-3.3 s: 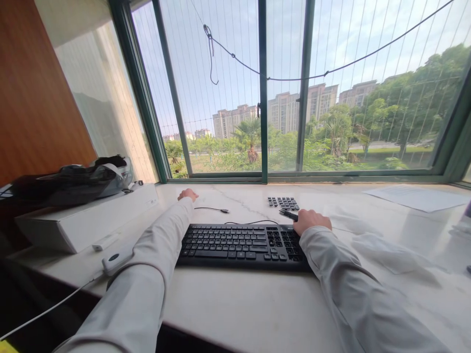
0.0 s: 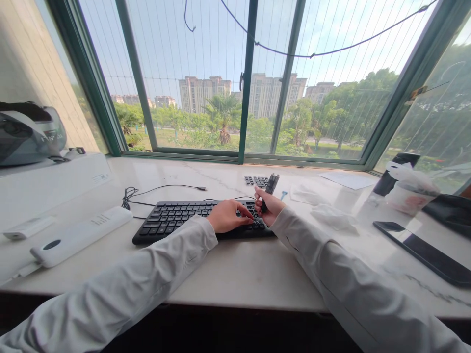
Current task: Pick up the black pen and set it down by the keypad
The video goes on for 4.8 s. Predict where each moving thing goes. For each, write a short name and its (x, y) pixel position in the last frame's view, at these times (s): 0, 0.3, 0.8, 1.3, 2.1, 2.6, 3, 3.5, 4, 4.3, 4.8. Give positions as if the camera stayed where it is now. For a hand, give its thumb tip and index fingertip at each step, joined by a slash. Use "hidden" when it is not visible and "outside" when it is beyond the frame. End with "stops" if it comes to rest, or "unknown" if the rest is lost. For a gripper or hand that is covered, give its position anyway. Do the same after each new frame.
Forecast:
black pen: (269, 188) (267, 188) (266, 188) (266, 187) (265, 195) (267, 201) (288, 184) (277, 187) (266, 187) (263, 190) (262, 185)
right hand: (255, 187)/(258, 196) (253, 186)/(257, 194) (253, 186)/(259, 197) (251, 186)/(262, 203) (247, 197)/(257, 214) (246, 201)/(257, 219) (268, 181)/(278, 198) (261, 186)/(270, 199) (249, 188)/(261, 201) (246, 192)/(257, 205) (248, 187)/(255, 201)

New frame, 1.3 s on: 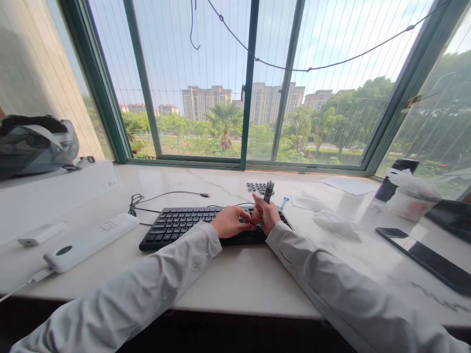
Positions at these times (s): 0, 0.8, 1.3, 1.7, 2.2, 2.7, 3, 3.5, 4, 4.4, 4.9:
black pen: (268, 194) (268, 202) (269, 208) (289, 192) (279, 194) (268, 194) (265, 197) (264, 193) (260, 201) (265, 200) (271, 192)
right hand: (253, 194)/(264, 210) (250, 204)/(260, 220) (249, 208)/(260, 225) (269, 188)/(280, 205) (263, 193)/(272, 206) (252, 195)/(263, 208) (249, 199)/(259, 212) (250, 194)/(258, 207) (247, 200)/(253, 215) (250, 199)/(257, 214) (255, 191)/(265, 205)

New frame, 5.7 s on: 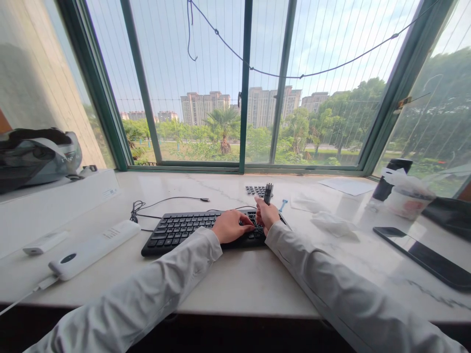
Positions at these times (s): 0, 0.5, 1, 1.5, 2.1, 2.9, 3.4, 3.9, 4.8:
black pen: (267, 195) (268, 196) (270, 198) (261, 196) (262, 203) (264, 205) (265, 209) (285, 191) (261, 199)
left hand: (255, 228)/(253, 228) (256, 229)/(253, 229) (255, 228)/(254, 228) (256, 228)/(251, 229) (255, 230)/(252, 229) (256, 230)/(252, 229) (255, 230)/(252, 229) (255, 221)/(253, 219) (249, 211)/(249, 208)
right hand: (254, 197)/(262, 207) (255, 198)/(261, 206) (257, 198)/(263, 207) (248, 197)/(258, 210) (247, 204)/(254, 220) (247, 211)/(256, 225) (247, 214)/(256, 227) (266, 190)/(277, 205) (250, 209)/(252, 211)

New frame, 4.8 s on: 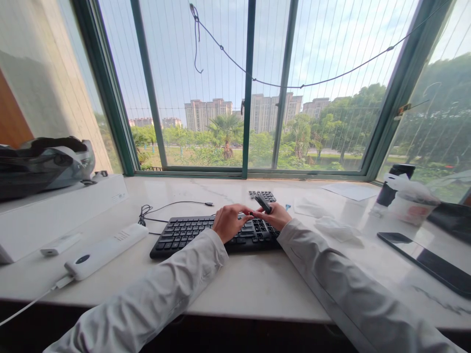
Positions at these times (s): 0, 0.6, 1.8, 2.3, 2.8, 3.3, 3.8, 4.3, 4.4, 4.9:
black pen: (264, 204) (277, 199) (276, 209) (276, 208) (276, 208) (275, 208) (275, 209) (277, 203) (279, 200) (294, 191)
left hand: (253, 216)/(253, 213) (245, 209)/(244, 207) (255, 201)/(254, 201) (254, 198)/(252, 199) (256, 201)/(255, 199) (255, 201)/(255, 201) (254, 201)/(253, 201) (257, 190)/(255, 190) (259, 189)/(257, 190) (265, 227)/(262, 223)
right hand: (253, 214)/(256, 216) (278, 206)/(282, 207) (282, 216)/(283, 212) (284, 216)/(283, 211) (283, 216)/(283, 212) (284, 216)/(283, 211) (283, 216)/(283, 211) (285, 210)/(285, 208) (284, 204)/(284, 205) (282, 188)/(286, 199)

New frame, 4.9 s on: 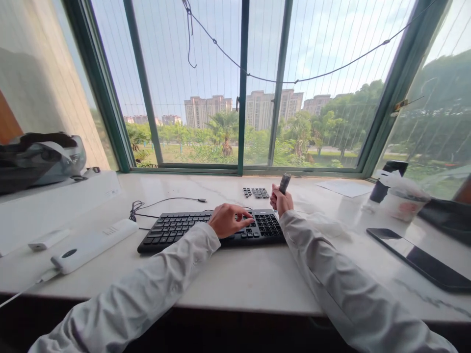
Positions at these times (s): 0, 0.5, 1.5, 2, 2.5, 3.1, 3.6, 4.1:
black pen: (283, 186) (275, 202) (264, 202) (266, 210) (271, 206) (275, 203) hidden hidden
left hand: (253, 222)/(251, 218) (255, 237)/(253, 231) (254, 239)/(253, 232) (256, 242)/(254, 232) (257, 240)/(255, 232) (255, 237)/(255, 231) (256, 241)/(254, 233) (256, 241)/(252, 232)
right hand: (271, 183)/(275, 194) (264, 194)/(268, 210) (250, 202)/(260, 218) (250, 209)/(257, 228) unknown

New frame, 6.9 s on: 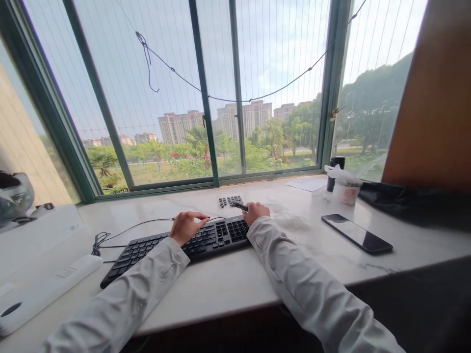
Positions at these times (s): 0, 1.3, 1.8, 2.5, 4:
black pen: (241, 207) (240, 207) (240, 207) (245, 202) (229, 210)
left hand: (208, 219)/(209, 219) (228, 208)/(226, 209) (226, 208)/(225, 210) (217, 220)/(217, 220) (219, 247)/(220, 241)
right hand: (244, 212)/(246, 212) (246, 212)/(247, 211) (246, 212)/(248, 211) (242, 202)/(244, 206) (216, 211)/(226, 223)

